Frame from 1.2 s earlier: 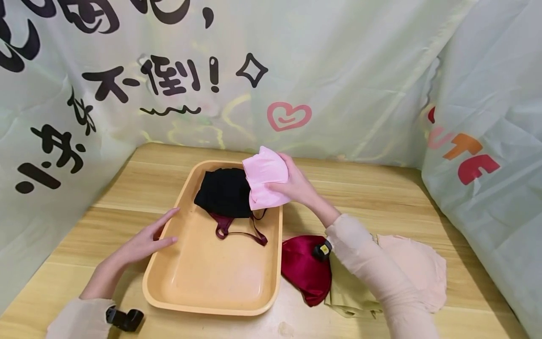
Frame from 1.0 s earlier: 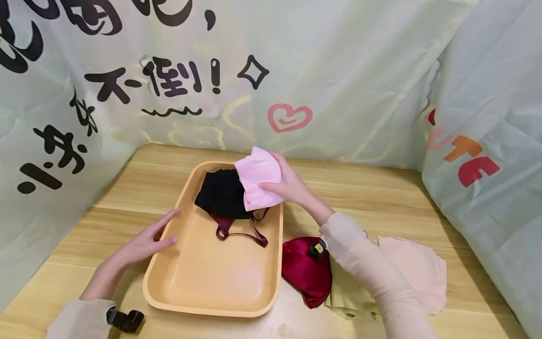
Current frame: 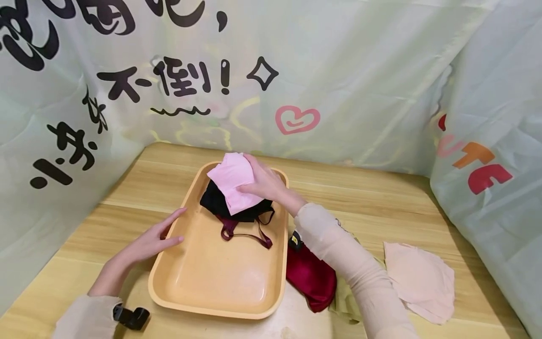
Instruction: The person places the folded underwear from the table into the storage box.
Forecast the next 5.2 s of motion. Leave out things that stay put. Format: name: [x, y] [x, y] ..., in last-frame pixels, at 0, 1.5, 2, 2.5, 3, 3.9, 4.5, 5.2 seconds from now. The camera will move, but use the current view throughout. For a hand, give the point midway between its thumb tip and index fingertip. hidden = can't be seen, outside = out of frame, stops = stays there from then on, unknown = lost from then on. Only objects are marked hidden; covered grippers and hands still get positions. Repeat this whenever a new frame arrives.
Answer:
pink folded bra: [235, 183] [231, 194] [236, 194] stops
right hand: [244, 170] [244, 183] [257, 185] [273, 191] [288, 200] [301, 214] [307, 225] [312, 250]

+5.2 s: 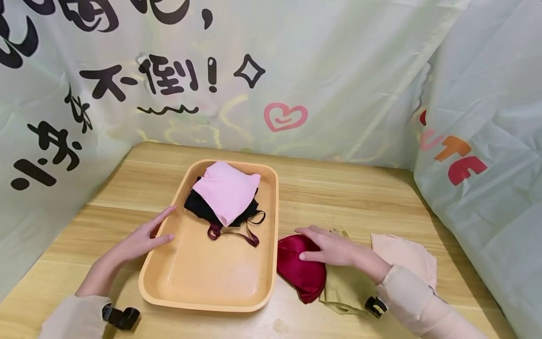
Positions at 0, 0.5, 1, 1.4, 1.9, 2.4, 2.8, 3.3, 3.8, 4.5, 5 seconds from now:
dark red satin bra: [302, 266] [302, 266] [300, 265] [302, 258] [306, 248] [309, 232] [291, 225] [263, 225] [235, 230] [214, 253] [213, 268]
right hand: [302, 244] [303, 261] [302, 258] [307, 250] [314, 241] [319, 227] [302, 219] [275, 221] [245, 224] [222, 247] [219, 263]

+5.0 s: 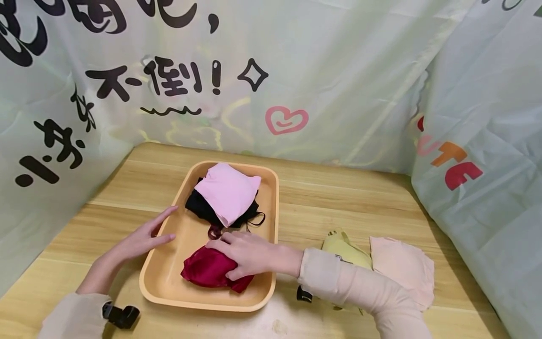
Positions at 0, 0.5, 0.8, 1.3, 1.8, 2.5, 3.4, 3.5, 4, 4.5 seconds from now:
right hand: [221, 263] [219, 270] [216, 270] [212, 269] [222, 251] [253, 245] [298, 243] [303, 243] [321, 247] [341, 250]

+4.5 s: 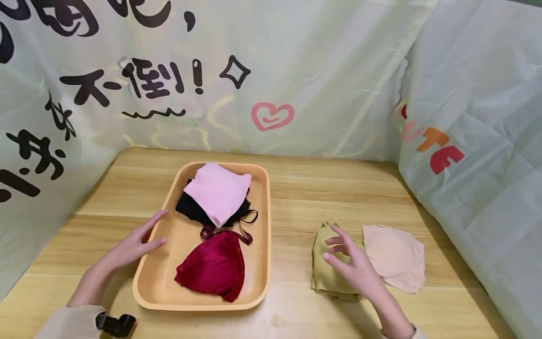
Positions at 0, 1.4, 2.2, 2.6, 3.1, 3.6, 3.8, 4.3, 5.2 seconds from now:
olive-yellow folded bra: [337, 264] [331, 271] [329, 265] [327, 254] [326, 241] [315, 234] [309, 230] [291, 228] [259, 237]
right hand: [331, 241] [341, 270] [340, 261] [340, 252] [341, 239] [329, 228] [323, 226] [306, 223] [273, 228]

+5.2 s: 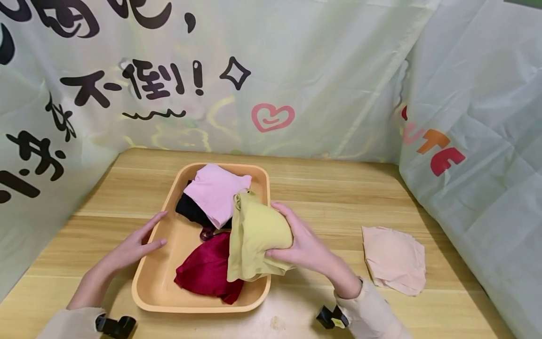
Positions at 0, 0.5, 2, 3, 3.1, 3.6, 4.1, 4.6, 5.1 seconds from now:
olive-yellow folded bra: [259, 238] [240, 247] [216, 256] [217, 265] stops
right hand: [272, 229] [252, 237] [221, 246] [219, 261] [219, 262] [219, 264] [222, 263] [229, 251] [242, 233]

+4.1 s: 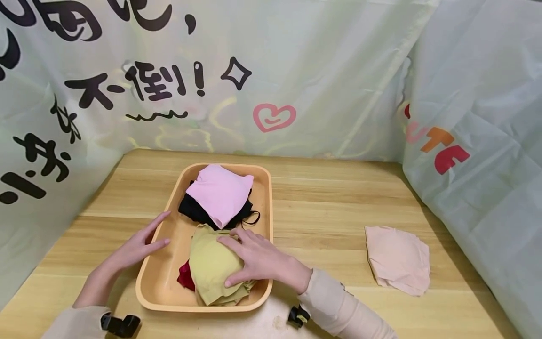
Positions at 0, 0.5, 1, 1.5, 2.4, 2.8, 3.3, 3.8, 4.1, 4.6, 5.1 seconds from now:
right hand: [223, 262] [231, 251] [243, 233] [260, 226] [312, 221] [332, 226] [354, 230] [374, 233] [386, 231] [395, 237] [404, 247]

